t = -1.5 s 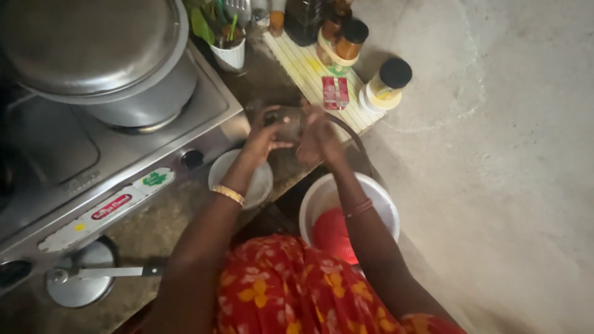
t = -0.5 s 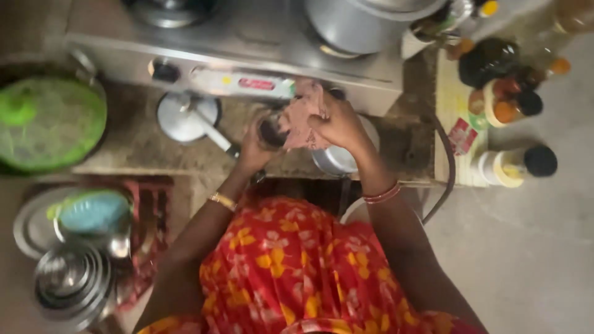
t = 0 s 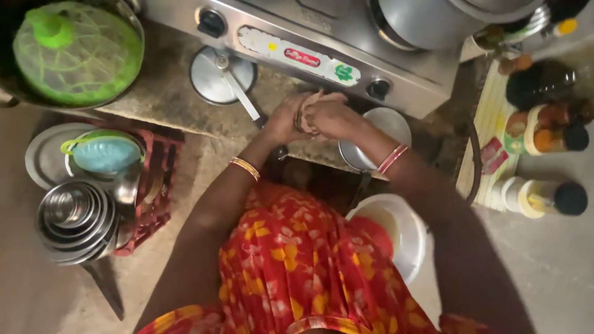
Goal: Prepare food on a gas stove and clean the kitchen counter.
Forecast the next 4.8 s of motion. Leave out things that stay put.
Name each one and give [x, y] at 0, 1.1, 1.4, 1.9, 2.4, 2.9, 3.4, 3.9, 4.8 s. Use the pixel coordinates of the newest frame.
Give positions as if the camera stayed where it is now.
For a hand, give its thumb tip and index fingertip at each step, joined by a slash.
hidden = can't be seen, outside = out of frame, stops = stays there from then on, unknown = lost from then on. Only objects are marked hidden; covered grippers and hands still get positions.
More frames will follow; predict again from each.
small dark metal cup: [303, 117] [291, 107] [295, 104] [293, 110] [293, 108] [296, 103] [293, 96] [289, 95] [282, 95]
pink cloth: [318, 104] [301, 107] [308, 100] [328, 105] [301, 108] [311, 117] [331, 121] [286, 97] [342, 111]
left hand: [312, 136]/[310, 92] [295, 121]/[298, 87] [298, 126]/[304, 88] [296, 127]/[298, 86] [297, 131]/[300, 87] [301, 124]/[307, 84] [290, 121]/[288, 73] [283, 124]/[282, 74] [283, 119]/[279, 71]
right hand: [315, 131]/[310, 122] [301, 125]/[297, 109] [298, 131]/[299, 117] [318, 129]/[311, 111] [294, 128]/[291, 117] [309, 118]/[302, 111] [335, 112]/[339, 95] [276, 124]/[270, 97] [318, 108]/[313, 82]

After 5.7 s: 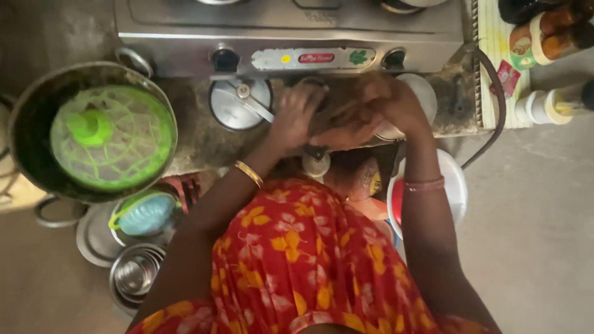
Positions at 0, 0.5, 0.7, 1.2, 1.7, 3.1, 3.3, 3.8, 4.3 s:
small dark metal cup: [313, 96] [332, 115] [335, 107] hidden hidden [322, 110] [313, 110] [317, 111] [308, 111]
pink cloth: [348, 125] [354, 100] [348, 105] [349, 102] [342, 107] [330, 119] [333, 112] [330, 126] [328, 121]
left hand: [320, 123]/[319, 86] [335, 89]/[335, 91] [336, 89]/[332, 93] [332, 90]/[326, 96] [326, 73]/[323, 77] [318, 126]/[321, 116] [315, 127]/[317, 121] [313, 125]/[320, 111] [306, 130]/[308, 117]
right hand: [366, 106]/[358, 86] [345, 108]/[345, 95] [344, 98]/[346, 88] [340, 122]/[346, 108] [328, 122]/[340, 105] [328, 122]/[332, 111] [322, 135]/[327, 107] [327, 130]/[332, 109] [328, 125]/[330, 111]

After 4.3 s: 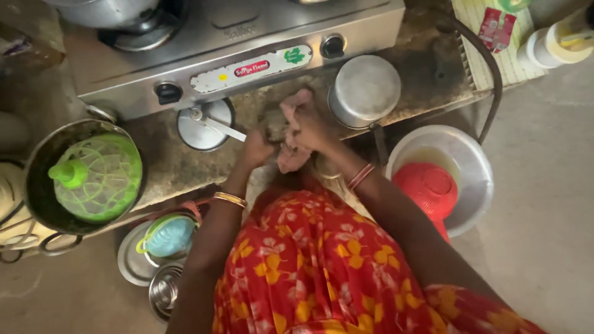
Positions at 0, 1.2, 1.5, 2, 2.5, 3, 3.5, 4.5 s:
small dark metal cup: [276, 124] [273, 110] [275, 115] [267, 119] [279, 119] [267, 112] stops
pink cloth: [295, 130] [291, 113] [317, 103] [301, 128] [301, 123] [287, 116] [291, 129] [229, 113]
left hand: [278, 143]/[277, 130] [263, 101]/[259, 98] [259, 94]/[257, 109] [246, 109]/[261, 102] [284, 122]/[272, 97] [286, 125]/[265, 93] [285, 124]/[264, 93] [239, 110]/[236, 103]
right hand: [296, 133]/[295, 120] [296, 126]/[291, 114] [318, 106]/[318, 78] [304, 128]/[299, 111] [300, 106]/[297, 94] [289, 116]/[279, 90] [291, 122]/[292, 110] [288, 122]/[275, 88]

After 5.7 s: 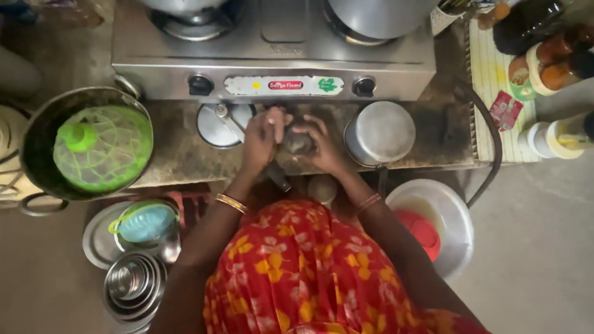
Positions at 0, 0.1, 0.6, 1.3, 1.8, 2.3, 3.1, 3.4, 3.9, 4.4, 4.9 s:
small dark metal cup: [297, 139] [306, 146] [307, 141] [315, 133] [315, 134] [316, 134] [313, 138] [316, 131] [307, 139] [309, 123] [294, 116]
pink cloth: [276, 122] [286, 127] [285, 132] [281, 103] [327, 139] [318, 138] [317, 142] [294, 130] [287, 147] [256, 135] [315, 130]
left hand: [273, 122]/[275, 116] [292, 133]/[292, 122] [286, 117]/[285, 112] [281, 97]/[276, 82] [321, 153]/[323, 130] [313, 154]/[316, 140] [309, 150]/[306, 148] [323, 141]/[316, 143] [301, 147]/[301, 146] [260, 122]/[264, 132] [302, 118]/[302, 105]
right hand: [294, 156]/[297, 126] [296, 159]/[305, 130] [300, 159]/[312, 124] [304, 153]/[321, 116] [307, 156]/[312, 129] [306, 150]/[317, 123] [306, 145]/[311, 129] [302, 150]/[314, 121] [297, 155]/[306, 118] [303, 143]/[321, 105] [315, 123]/[324, 98]

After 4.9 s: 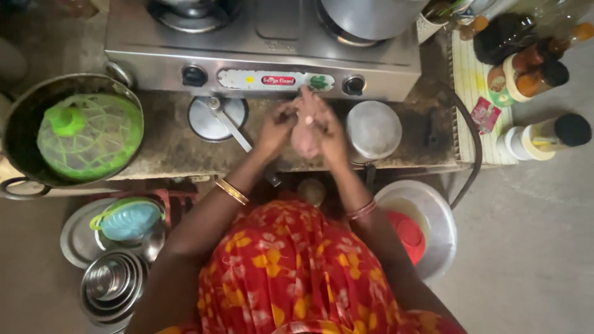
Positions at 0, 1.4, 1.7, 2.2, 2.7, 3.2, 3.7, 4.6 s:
small dark metal cup: [288, 115] [294, 116] [294, 118] [293, 122] [296, 128] [291, 124] [295, 122] [294, 120]
pink cloth: [307, 128] hidden hidden [315, 132] [311, 141] [314, 137] [314, 115] [329, 125]
left hand: [295, 117]/[296, 105] [311, 141]/[292, 97] [309, 138]/[291, 99] [307, 141]/[294, 100] [306, 139]/[293, 101] [306, 140]/[290, 98] [307, 144]/[291, 99] [305, 138]/[295, 105]
right hand: [308, 121]/[317, 98] [298, 127]/[299, 123] [297, 126]/[297, 118] [298, 117]/[305, 116] [299, 136]/[296, 131] [302, 131]/[303, 130] [313, 112]/[306, 97] [303, 135]/[307, 132]

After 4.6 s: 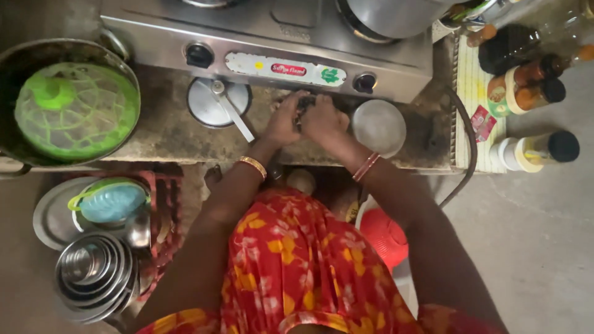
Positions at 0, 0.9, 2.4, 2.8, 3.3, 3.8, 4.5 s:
small dark metal cup: [303, 110] [312, 111] [293, 118] [289, 120] [280, 113] [290, 109] [295, 112]
pink cloth: [338, 119] [370, 108] [317, 120] [313, 127] [311, 127] [311, 115] [313, 108]
left hand: [314, 131]/[306, 95] [313, 137]/[314, 102] [292, 141]/[291, 136] [286, 139]/[286, 134] [264, 102]/[274, 100] [290, 119]/[286, 89] [300, 131]/[298, 90]
right hand: [311, 127]/[314, 124] [385, 93]/[378, 80] [318, 116]/[309, 104] [317, 128]/[315, 114] [315, 119]/[317, 109] [313, 111]/[317, 98] [325, 112]/[331, 91]

